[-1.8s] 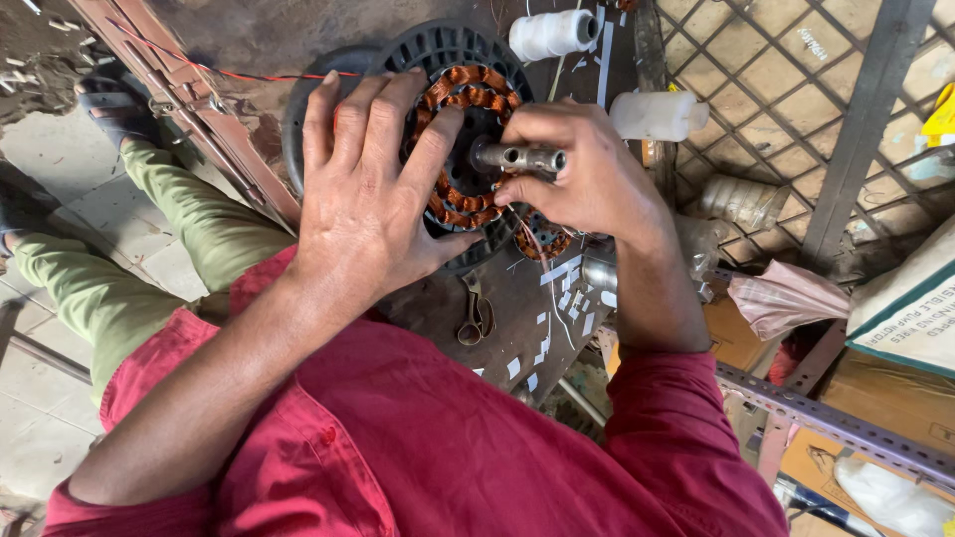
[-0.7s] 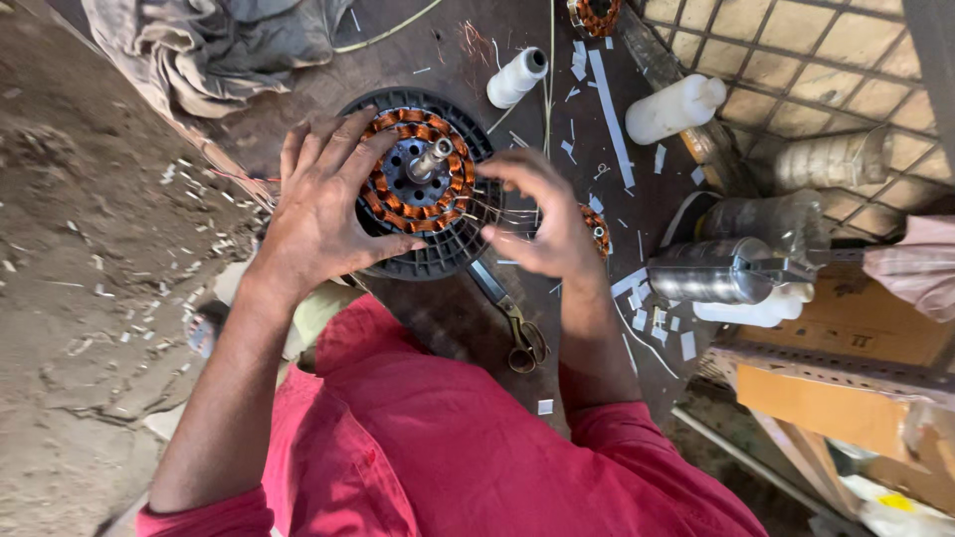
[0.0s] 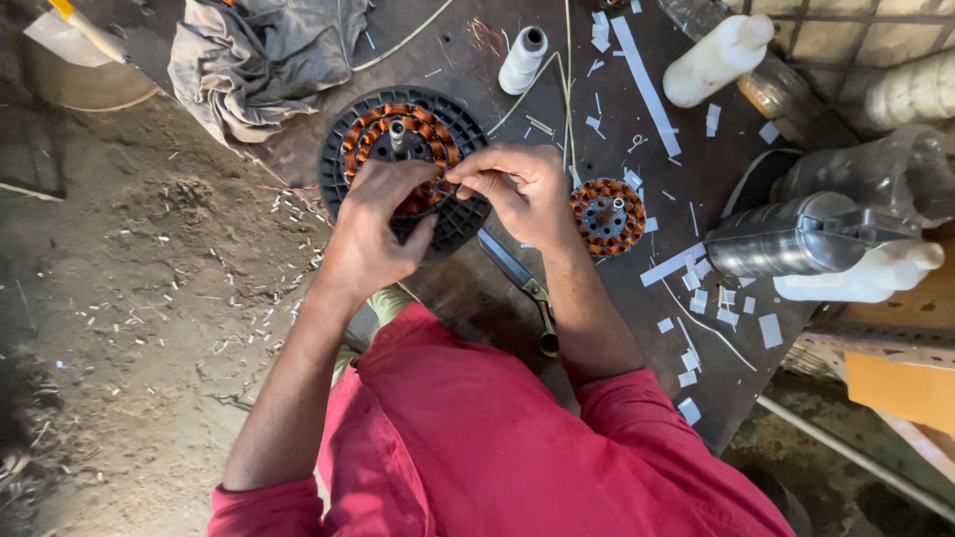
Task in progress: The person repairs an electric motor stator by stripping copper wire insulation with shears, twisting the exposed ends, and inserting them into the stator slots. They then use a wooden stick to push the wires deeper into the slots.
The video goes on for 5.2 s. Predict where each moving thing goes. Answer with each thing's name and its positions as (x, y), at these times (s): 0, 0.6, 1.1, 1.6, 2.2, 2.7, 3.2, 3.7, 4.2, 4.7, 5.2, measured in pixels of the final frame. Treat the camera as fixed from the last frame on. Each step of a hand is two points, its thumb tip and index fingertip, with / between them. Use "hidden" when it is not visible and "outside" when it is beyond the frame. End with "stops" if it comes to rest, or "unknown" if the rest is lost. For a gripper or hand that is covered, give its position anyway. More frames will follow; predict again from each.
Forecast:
copper-wound motor stator with steel shaft: (398, 158) (387, 167) (397, 203) (381, 193) (402, 168) (408, 168) (399, 157) stops
red and black twisted lead wire: (283, 196) (283, 196) (283, 196) (283, 196) (283, 196) (283, 196) (283, 196) (283, 196) (351, 291) (421, 368) (409, 329)
left hand: (427, 224)/(433, 171) (342, 109)/(383, 100) (360, 161)/(415, 135) (328, 146)/(376, 121) (387, 116)/(399, 95) (426, 165)/(398, 109) (357, 285)/(353, 271) (305, 192)/(293, 170) (358, 268)/(354, 239) (362, 281)/(353, 263) (339, 372)/(395, 360)
right hand: (465, 172)/(455, 171) (522, 216)/(531, 200) (382, 288)/(394, 243) (395, 288)/(421, 201) (489, 227)/(529, 154) (454, 275)/(450, 241) (430, 257)/(436, 238) (422, 269)/(416, 236) (382, 359)/(365, 324) (472, 437)/(453, 441) (446, 355)/(470, 352)

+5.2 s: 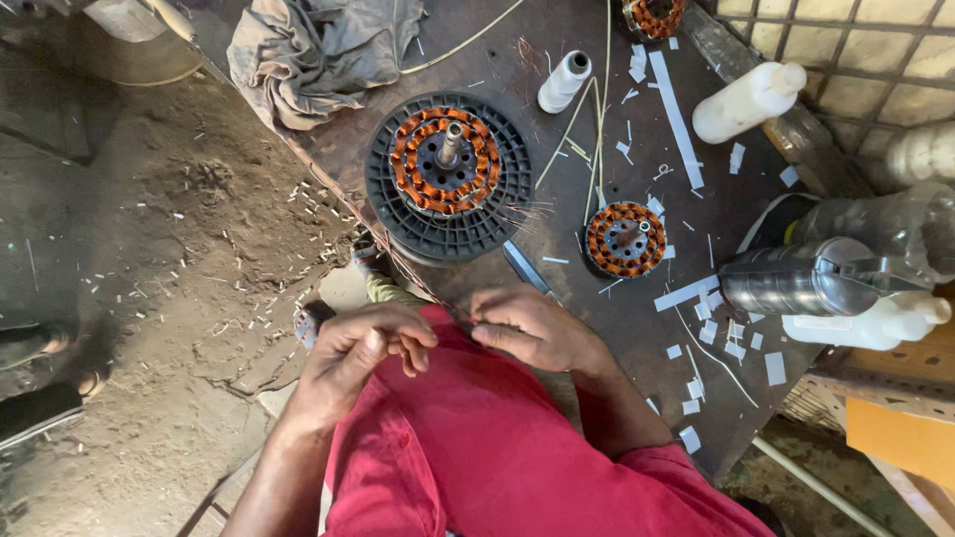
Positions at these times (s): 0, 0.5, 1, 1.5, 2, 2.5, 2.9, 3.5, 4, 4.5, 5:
large brass-handled shears: (534, 279) (534, 279) (534, 279) (534, 279) (534, 279) (534, 279) (534, 279) (557, 325) (555, 327) (376, 300) (378, 312)
red and black twisted lead wire: (445, 306) (539, 239) (481, 142) (475, 147) (421, 164) (225, 363) (232, 326) (298, 280) (283, 309) (278, 365) (268, 377)
left hand: (380, 334)/(428, 333) (478, 247)/(481, 224) (464, 135)/(475, 123) (451, 130)/(466, 117) (430, 158)/(443, 109) (296, 347)/(312, 314) (279, 309)/(300, 308) (319, 290)/(320, 273) (311, 312)/(310, 286) (323, 348)/(329, 322) (316, 361)/(322, 336)
right hand: (473, 338)/(493, 340) (567, 261)/(548, 239) (507, 181)/(484, 169) (499, 194)/(458, 176) (485, 186)/(460, 162) (322, 342)/(309, 311) (325, 340)/(310, 295) (569, 370)/(570, 348) (579, 360)/(580, 353) (419, 333)/(400, 325) (405, 343)/(407, 335)

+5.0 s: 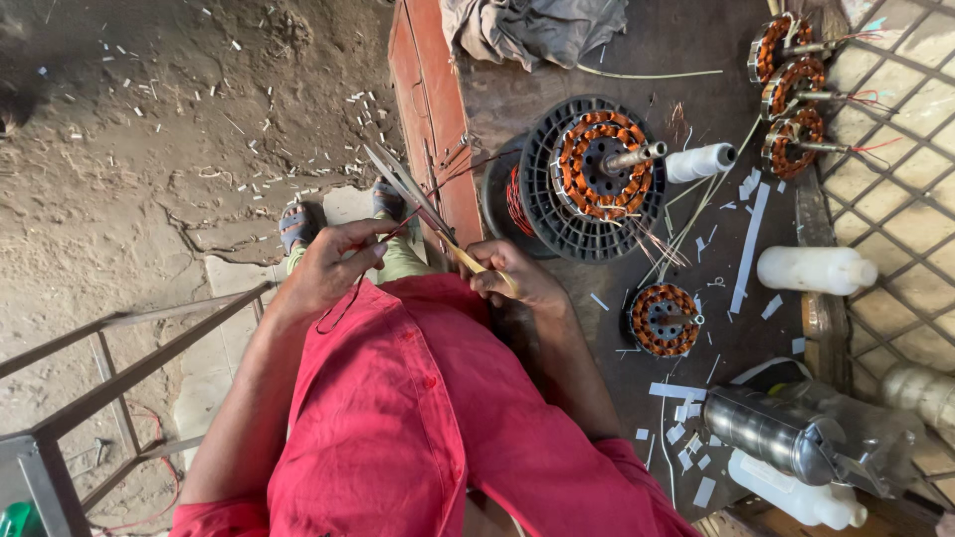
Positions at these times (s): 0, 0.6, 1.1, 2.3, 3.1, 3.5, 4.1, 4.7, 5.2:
large brass-handled shears: (451, 242) (442, 197) (465, 195) (457, 253) (450, 256) (447, 251) (444, 245) (453, 247) (456, 245)
red and black twisted lead wire: (379, 243) (419, 256) (434, 262) (409, 225) (384, 261) (383, 270) (387, 232) (396, 221) (411, 209)
left hand: (385, 251)/(400, 231) (391, 260)/(406, 240) (426, 273)/(433, 258) (406, 222)/(392, 211) (403, 222)/(395, 213) (404, 222)/(403, 210) (400, 213)/(389, 210) (411, 223)/(424, 204) (416, 223)/(422, 214)
right hand: (472, 287)/(469, 280) (452, 271)/(456, 254) (441, 260)/(460, 238) (467, 315)/(480, 297) (450, 325)/(488, 297) (442, 306)/(473, 282) (452, 287)/(459, 273) (455, 311)/(493, 291) (458, 307)/(492, 285)

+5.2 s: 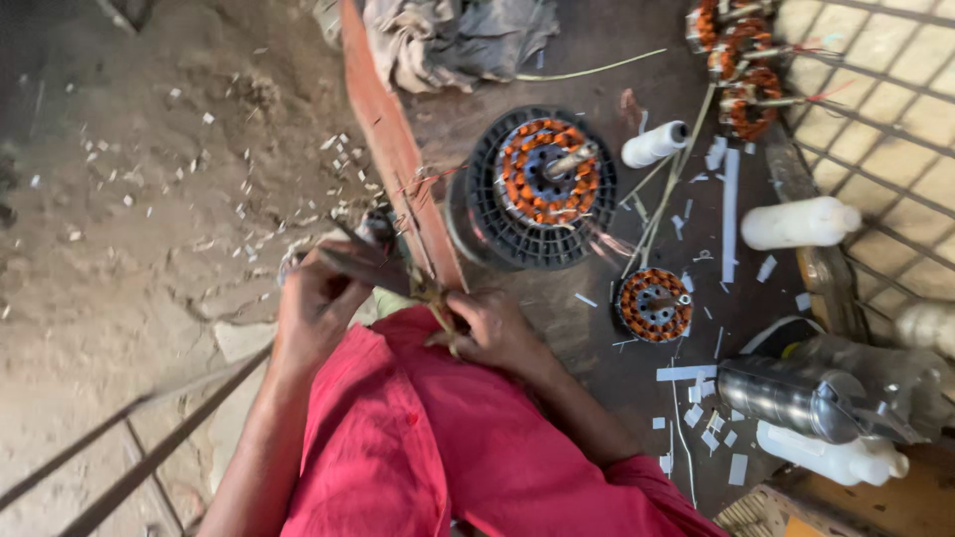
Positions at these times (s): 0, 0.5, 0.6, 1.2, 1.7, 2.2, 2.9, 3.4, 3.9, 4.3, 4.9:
large brass-handled shears: (418, 286) (441, 284) (434, 284) (387, 251) (415, 284) (412, 300) (427, 302) (430, 297) (427, 296) (434, 304) (427, 306)
red and black twisted lead wire: (359, 266) (371, 251) (368, 250) (311, 282) (401, 335) (310, 220) (368, 253) (365, 266) (364, 259) (362, 254) hidden
left hand: (366, 278)/(370, 268) (354, 282)/(356, 268) (349, 279)/(352, 265) (438, 366)/(443, 356) (350, 305)/(381, 306) (294, 213)/(321, 222) (368, 258)/(362, 260) (377, 267)/(370, 258) (372, 275)/(364, 270) (373, 264)/(363, 262) (383, 278)/(393, 263)
right hand: (427, 348)/(456, 318) (426, 340)/(446, 319) (433, 333)/(443, 316) (362, 307)/(357, 301) (392, 324)/(389, 304) (431, 337)/(433, 324) (442, 336)/(447, 317) (431, 353)/(460, 328) (428, 329)/(454, 313) (433, 359)/(455, 313) (431, 364)/(462, 325)

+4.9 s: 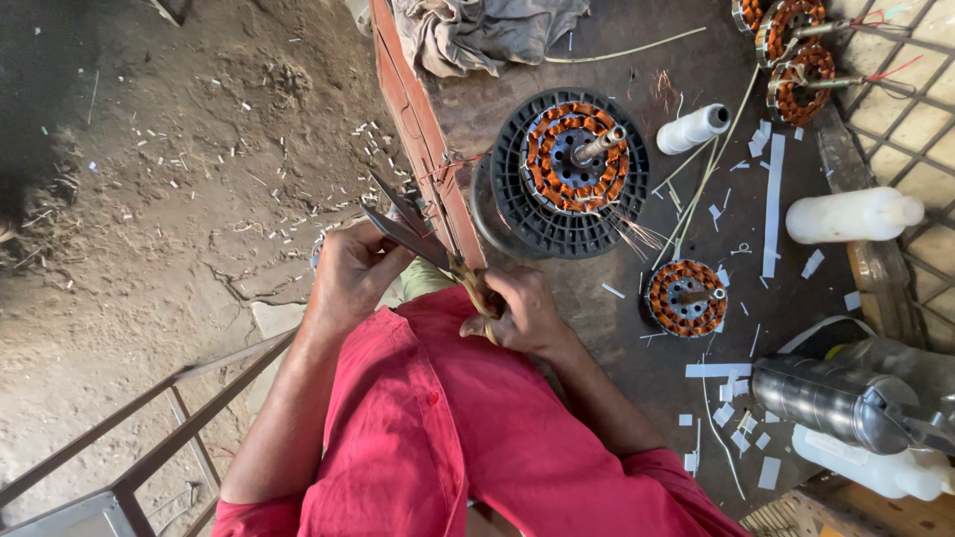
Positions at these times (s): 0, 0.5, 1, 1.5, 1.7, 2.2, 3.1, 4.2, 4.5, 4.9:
large brass-handled shears: (455, 268) (447, 256) (567, 318) (594, 327) stops
red and black twisted lead wire: hidden hidden hidden (483, 282) (456, 305) (477, 327) (468, 317) (472, 294) (477, 277) (387, 263)
left hand: (412, 248)/(423, 234) (403, 252)/(411, 242) (410, 265)/(411, 262) (469, 306)/(466, 303) (454, 299)/(449, 300) (364, 334)/(358, 331) (458, 319)/(469, 317) (467, 302)/(468, 288) (453, 285)/(452, 273) (352, 234)/(351, 247)
right hand: (456, 336)/(488, 299) (451, 300)/(477, 280) (579, 366)/(594, 346) (506, 323)/(513, 300) (466, 312)/(474, 299) (659, 316)/(656, 322) (483, 328)/(480, 307) (477, 311)/(479, 308) (470, 288)/(465, 256) (424, 284)/(415, 290)

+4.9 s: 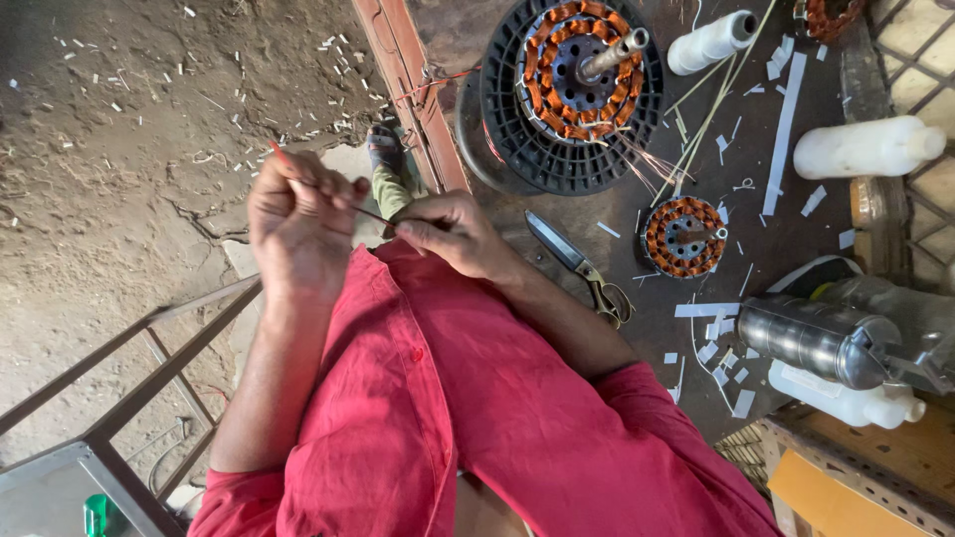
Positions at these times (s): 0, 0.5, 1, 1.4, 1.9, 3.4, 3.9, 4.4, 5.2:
red and black twisted lead wire: (355, 207) (292, 220) (420, 220) (412, 224) (422, 214) (425, 214) (426, 218) (440, 224) (331, 193)
left hand: (309, 174)/(308, 189) (74, 208)/(79, 213) (402, 219)/(406, 209) (392, 207)/(392, 203) (396, 212)/(396, 206) (410, 223)/(413, 215) (413, 218)/(423, 230) (411, 229)/(428, 218) (427, 232)/(448, 221)
right hand: (400, 230)/(390, 236) (438, 230)/(434, 230) (428, 237)/(423, 228) (435, 236)/(419, 231) (432, 230)/(425, 228) (436, 222)/(439, 199) (418, 222)/(424, 215) (433, 228)/(431, 224) (460, 241)/(458, 235)

